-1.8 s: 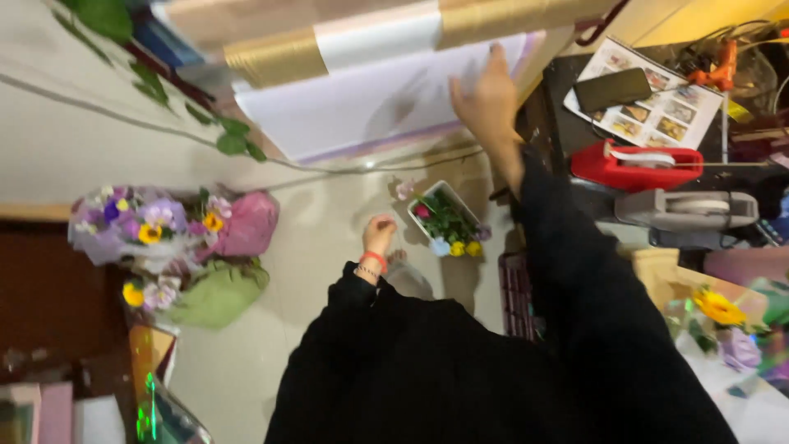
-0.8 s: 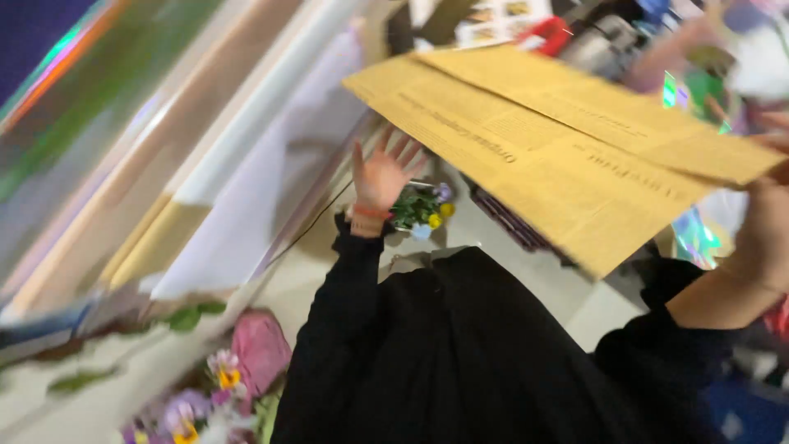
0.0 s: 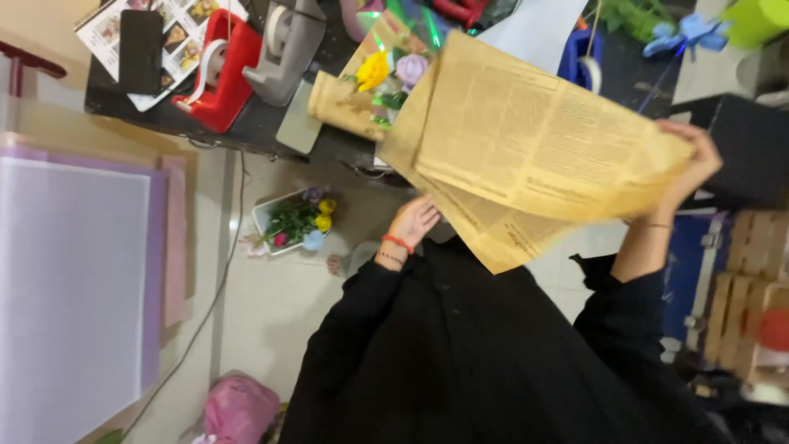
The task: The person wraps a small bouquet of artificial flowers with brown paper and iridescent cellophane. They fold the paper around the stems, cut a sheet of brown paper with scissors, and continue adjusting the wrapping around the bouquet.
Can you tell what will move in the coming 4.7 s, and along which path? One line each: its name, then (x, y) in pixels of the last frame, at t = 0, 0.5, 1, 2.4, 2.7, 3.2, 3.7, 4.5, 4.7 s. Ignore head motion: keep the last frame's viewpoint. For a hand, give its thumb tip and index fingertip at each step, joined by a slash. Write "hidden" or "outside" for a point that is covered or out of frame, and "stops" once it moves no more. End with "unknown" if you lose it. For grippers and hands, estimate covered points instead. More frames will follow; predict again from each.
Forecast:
wrapped bouquet with yellow and purple flowers: (392, 80) (392, 80) (392, 80) (482, 88) (483, 94) (471, 111) (474, 118) (435, 90) (445, 99)
brown newsprint wrapping sheet: (530, 148) (549, 121) (643, 97) (576, 145) (576, 151) (580, 145) (553, 172) (606, 137) (592, 144)
left hand: (428, 198)/(433, 193) (440, 176)/(427, 159) (525, 154)/(505, 120) (485, 127)/(466, 117) (487, 134)/(463, 122) (488, 153)/(462, 145) (487, 161)/(462, 143) (445, 138)/(429, 109) (448, 149)/(435, 121)
right hand: (671, 139)/(666, 129) (666, 126)/(655, 161) outside (625, 211)/(636, 217) (614, 217)/(626, 223) (588, 210)/(601, 213) (502, 235)/(514, 221) (565, 218)/(561, 209) (574, 227)/(571, 219)

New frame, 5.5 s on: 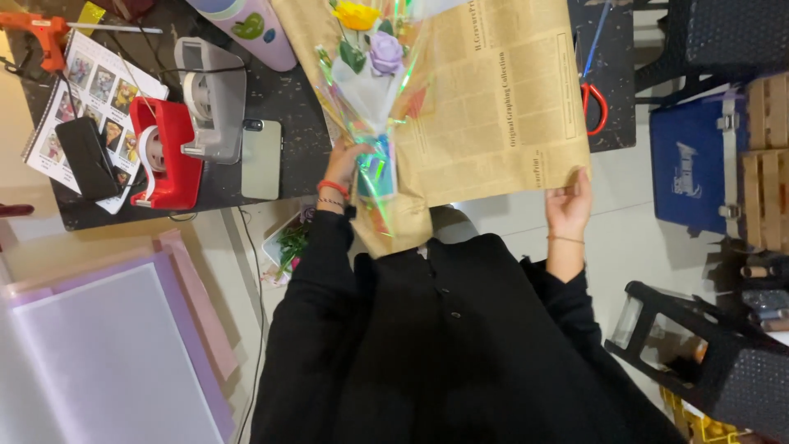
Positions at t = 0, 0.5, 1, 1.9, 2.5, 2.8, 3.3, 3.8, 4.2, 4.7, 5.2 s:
wrapped bouquet with yellow and purple flowers: (367, 105) (349, 113) (346, 146) stops
brown newsprint wrapping sheet: (493, 99) (535, 117) (463, 113) (456, 123) (436, 147) (437, 152) (443, 160) (473, 175) (468, 162) (519, 112) (445, 97)
left hand: (378, 149)/(363, 131) (347, 156)/(344, 141) (432, 186)/(394, 178) (430, 205)/(423, 190) (431, 206)/(418, 200) (433, 210)/(418, 201) (436, 220)/(423, 210) (445, 229)/(432, 218) (436, 217)/(421, 202) (449, 196)/(432, 188) (403, 175)/(384, 179)
right hand: (583, 165)/(577, 164) (668, 158)/(686, 154) (539, 204)/(535, 197) (489, 204)/(472, 196) (532, 171)/(554, 170) (525, 191)/(517, 192) (528, 202)/(514, 207) (546, 239)/(539, 233) (493, 202)/(518, 179) (540, 160)/(550, 137) (494, 124)/(498, 112)

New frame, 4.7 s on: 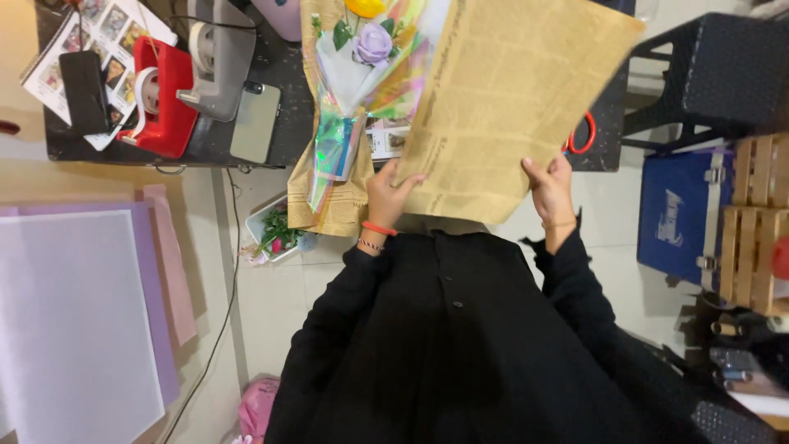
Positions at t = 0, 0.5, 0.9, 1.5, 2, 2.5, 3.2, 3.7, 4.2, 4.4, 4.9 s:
brown newsprint wrapping sheet: (508, 105) (442, 81) (409, 89) (399, 105) (396, 119) (394, 120) (389, 109) (379, 99) (385, 101) (382, 103) (379, 106)
red-handled scissors: (582, 132) (582, 132) (582, 132) (565, 109) (570, 184) (463, 266) (460, 242) (470, 229) (479, 211) (479, 206) (479, 193)
left hand: (429, 175)/(415, 165) (389, 148)/(371, 151) (417, 205)/(412, 175) (430, 177)/(413, 164) (430, 169)/(430, 164) (427, 169)/(431, 164) (431, 171)/(433, 165) (428, 169)/(426, 162) (435, 171)/(438, 170) stops
right hand: (523, 157)/(536, 137) (485, 118)/(491, 107) (447, 115)/(450, 111) (545, 126)/(573, 119) (551, 186)/(550, 191) (510, 278)/(440, 280) (490, 239)/(449, 252) (503, 214)/(458, 237) (513, 196)/(466, 221) (508, 190)/(467, 217) (505, 177)/(470, 207)

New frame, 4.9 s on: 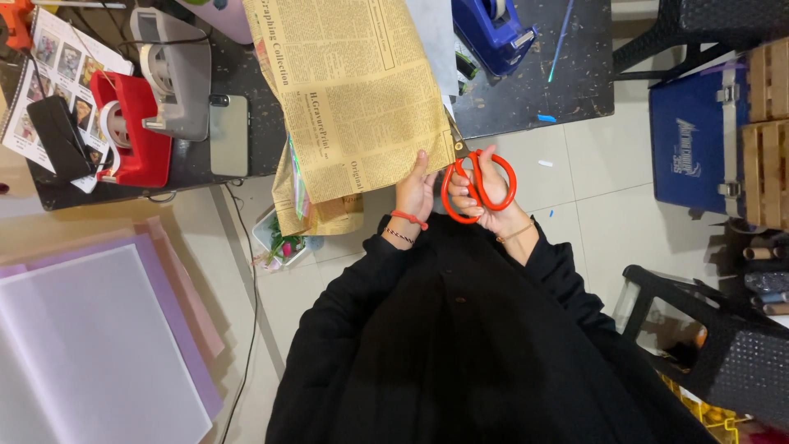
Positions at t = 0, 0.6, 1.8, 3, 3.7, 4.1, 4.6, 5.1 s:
brown newsprint wrapping sheet: (354, 92) (353, 94) (400, 96) (414, 83) (390, 90) (383, 84) (394, 81) (398, 84)
red-handled scissors: (471, 166) (462, 156) (428, 119) (598, 119) (442, 139) (437, 153) (422, 140) (419, 131)
left hand: (422, 153)/(425, 147) (421, 158)/(427, 152) (390, 180)/(395, 170) (368, 159)/(377, 155) (363, 163)/(384, 151) (351, 160)/(369, 149) (361, 156)/(404, 167) (380, 160)/(408, 162)
right hand: (495, 144)/(464, 183) (487, 136)/(458, 173) (394, 162)/(431, 110) (592, 114)/(563, 125) (452, 116)/(421, 170) (445, 129)/(424, 189) (432, 119)/(402, 174) (420, 114)/(406, 163)

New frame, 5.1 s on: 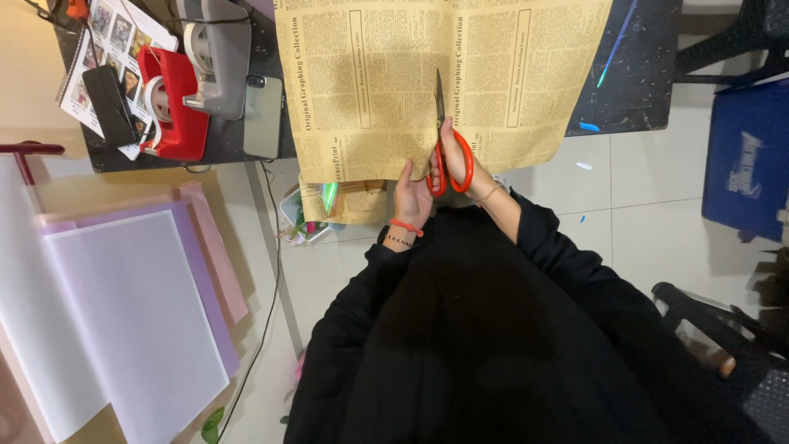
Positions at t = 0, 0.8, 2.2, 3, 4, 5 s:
brown newsprint wrapping sheet: (432, 80) (436, 81) (449, 70) (424, 65) (395, 79) (353, 88)
red-handled scissors: (446, 138) (449, 130) (459, 105) (472, 65) (481, 23) (476, 82)
left hand: (406, 157)/(434, 162) (414, 159)/(437, 157) (428, 165)/(441, 155) (440, 164)/(454, 160) (454, 165)/(456, 191) (417, 173)/(401, 162)
right hand: (451, 116)/(431, 164) (452, 108)/(440, 154) (456, 90)/(447, 130) (471, 55)/(454, 89) (479, 6)/(484, 50) (465, 89)/(480, 99)

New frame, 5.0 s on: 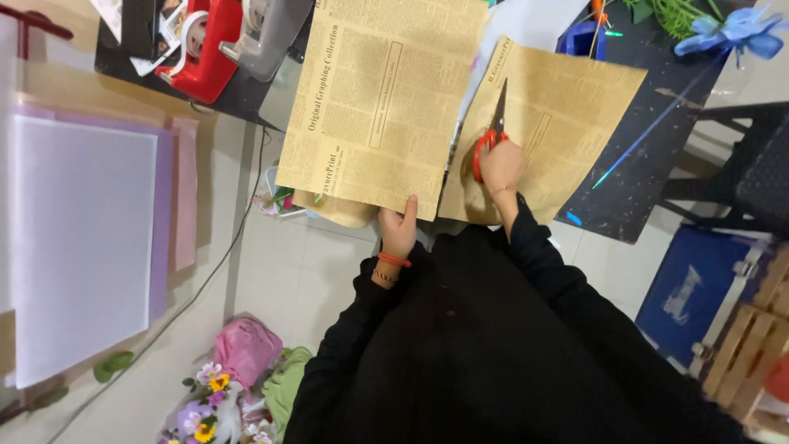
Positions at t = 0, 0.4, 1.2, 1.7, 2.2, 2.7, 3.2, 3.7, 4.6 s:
wrapped bouquet with yellow and purple flowers: (330, 207) (330, 207) (388, 91) (364, 103) (435, 118) (429, 107) (424, 99) (422, 97) (453, 68)
brown newsprint wrapping sheet: (385, 99) (387, 100) (450, 184) (410, 198) (352, 82) (361, 79) (353, 86) (357, 88) (363, 104)
left hand: (412, 197)/(401, 180) (402, 211)/(393, 186) (365, 121)/(356, 90) (329, 149)/(338, 115) (399, 138)/(390, 124) (358, 128)/(344, 103) (348, 128)/(339, 111) (351, 147)/(353, 122) (380, 140)/(382, 65)
right hand: (482, 138)/(490, 152) (466, 131)/(461, 138) (485, 223)/(506, 211) (454, 169)/(469, 163) (406, 153)/(427, 152) (394, 135)/(414, 139) (392, 126)/(412, 125) (395, 124)/(418, 122) (393, 109)/(442, 71)

